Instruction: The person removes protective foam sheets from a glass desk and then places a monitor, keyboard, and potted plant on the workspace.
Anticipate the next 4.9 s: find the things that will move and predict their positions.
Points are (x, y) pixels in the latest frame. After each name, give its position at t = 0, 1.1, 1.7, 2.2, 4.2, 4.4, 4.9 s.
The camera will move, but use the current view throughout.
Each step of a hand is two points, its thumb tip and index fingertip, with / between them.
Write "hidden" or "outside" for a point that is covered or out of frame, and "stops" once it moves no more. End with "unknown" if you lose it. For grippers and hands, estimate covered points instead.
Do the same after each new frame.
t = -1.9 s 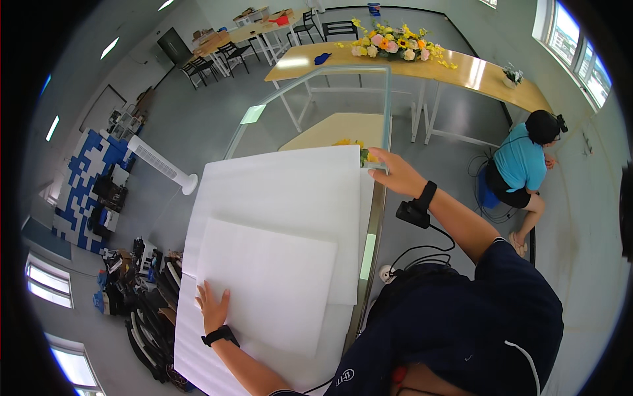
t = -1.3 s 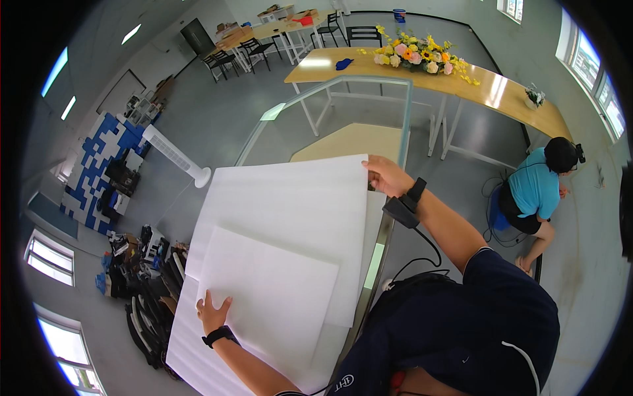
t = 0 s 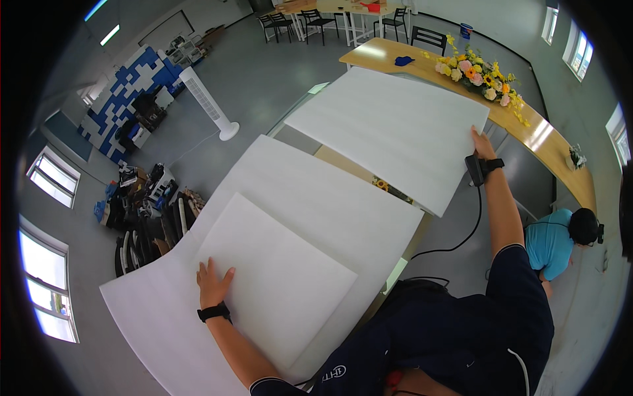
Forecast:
large white foam sheet: (391, 129) (371, 127) (370, 132) (372, 131) (375, 132) (375, 132) (367, 135)
right hand: (471, 124)/(466, 128) (435, 139)/(434, 132) (432, 142)/(431, 137) (432, 139)/(430, 135) (430, 153)/(443, 146) (429, 150)/(441, 140) (428, 155)/(426, 140)

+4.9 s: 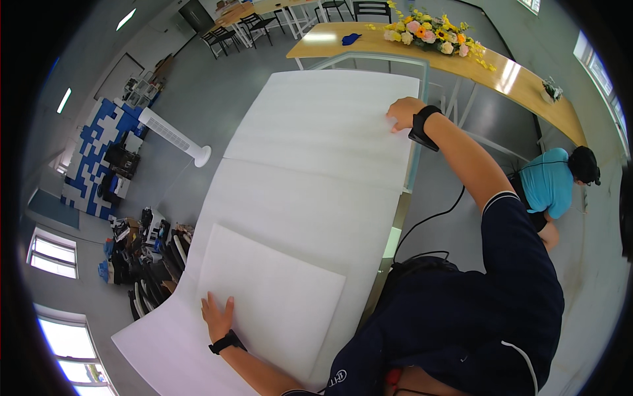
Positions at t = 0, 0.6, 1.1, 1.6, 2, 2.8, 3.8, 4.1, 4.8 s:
small white foam sheet: (271, 298) (271, 298) (271, 298) (271, 300) (261, 304) (257, 314) (264, 303) stops
right hand: (395, 129)/(390, 114) (398, 128)/(396, 114) (399, 127)/(399, 117) (398, 144)/(394, 126) (403, 171)/(391, 138) (408, 186)/(387, 155) (411, 187)/(394, 168) (409, 188)/(389, 170) (397, 150)/(383, 139)

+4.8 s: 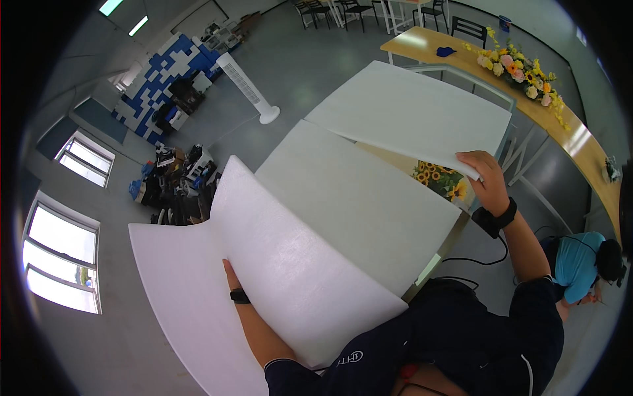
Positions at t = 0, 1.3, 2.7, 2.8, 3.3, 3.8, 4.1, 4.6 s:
small white foam sheet: (295, 272) (283, 275) (250, 293) (254, 292) (221, 307) (227, 286) (278, 264) (272, 264)
large white foam sheet: (415, 117) (342, 147) (337, 229) (336, 231) (337, 230) (337, 240) (352, 220) (352, 219)
left hand: (220, 258)/(235, 242) (218, 255)/(229, 238) (208, 262)/(207, 248) (210, 260)/(207, 248) (204, 265)/(201, 258) (214, 250)/(212, 237) (215, 245)/(219, 229) (212, 244)/(219, 228)
right hand: (471, 171)/(464, 156) (399, 253)/(386, 253) (348, 322)/(349, 320) (349, 322)/(350, 319) (355, 318)/(350, 317) (353, 323)/(350, 319) stops

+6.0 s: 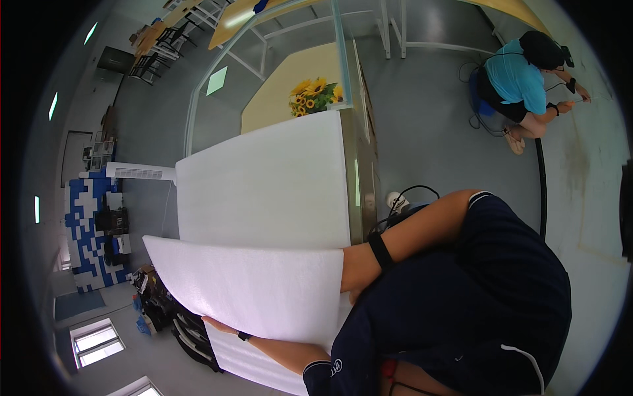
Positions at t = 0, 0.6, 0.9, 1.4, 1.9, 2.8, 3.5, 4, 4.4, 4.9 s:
small white foam sheet: (259, 287) (192, 246) (197, 242) (205, 244) (188, 255) (185, 252) (235, 240) (235, 243) (256, 243) (256, 233)
large white foam sheet: (265, 198) (246, 264) (208, 228) stops
large white foam sheet: (257, 361) (257, 361) (257, 361) (257, 361) (257, 361) (257, 361) (257, 361) (257, 361) (257, 361) (233, 362)
left hand: (208, 317)/(206, 299) (202, 313)/(198, 295) (202, 312)/(198, 294) (202, 310)/(200, 293) (205, 317)/(205, 293) (205, 319)/(200, 300) (206, 301)/(208, 285) (207, 298)/(210, 282) (204, 295)/(207, 283) (199, 351)/(183, 359)
right hand: (348, 300)/(326, 288) (359, 291)/(331, 289) (359, 290)/(329, 289) (357, 283)/(333, 283) (351, 280)/(340, 288) (358, 281)/(341, 290) (334, 264)/(317, 262) (297, 199)/(294, 192) (308, 212)/(302, 202) (309, 207)/(305, 196)

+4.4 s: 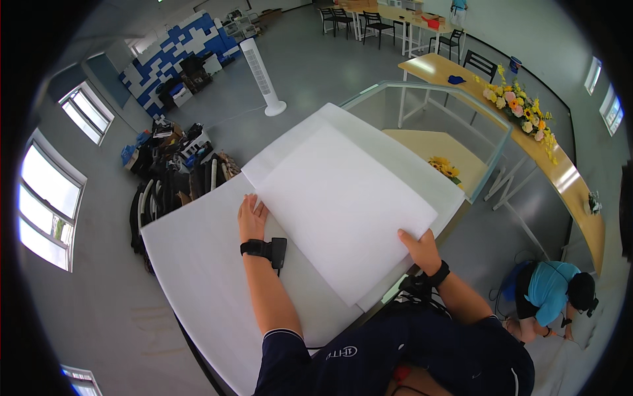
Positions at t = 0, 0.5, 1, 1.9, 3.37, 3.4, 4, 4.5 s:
small white foam sheet: (343, 210) (348, 204) (339, 213) (383, 170) (516, 142) (515, 138) (399, 168) (385, 173)
large white foam sheet: (232, 277) (237, 260) (254, 267) (184, 190) (356, 192) (357, 192) (345, 200) (343, 204)
left hand: (243, 194)/(252, 191) (269, 216)/(253, 203) (187, 250)/(167, 244) (42, 189)/(48, 197) (271, 188)/(262, 191) (274, 188)/(262, 191) (281, 195)/(264, 196) (283, 203)/(266, 206)
right hand: (401, 229)/(399, 221) (402, 227)/(401, 220) (396, 218)/(393, 207) (412, 205)/(396, 203) (486, 190)/(475, 185) (489, 188)/(479, 181) (456, 177)/(458, 160) (460, 166)/(470, 153)

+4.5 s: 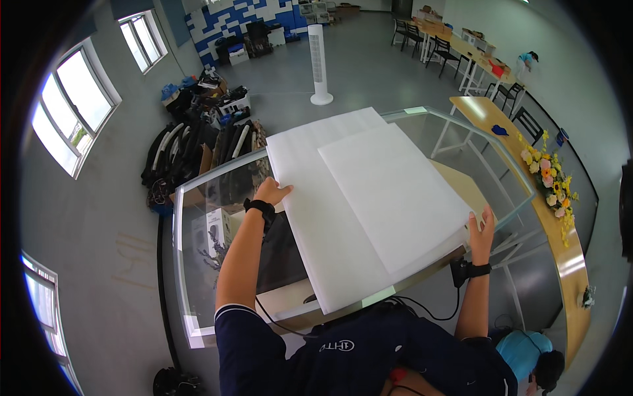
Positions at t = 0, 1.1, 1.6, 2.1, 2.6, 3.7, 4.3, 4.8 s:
left hand: (291, 187)/(274, 184) (290, 200)/(289, 207) (292, 202)/(293, 209) (293, 198)/(281, 189) (297, 196)/(287, 190) (291, 199)/(287, 206) (291, 201)/(287, 212) (291, 202)/(289, 214)
right hand: (470, 212)/(485, 203) (456, 217)/(462, 203) stops

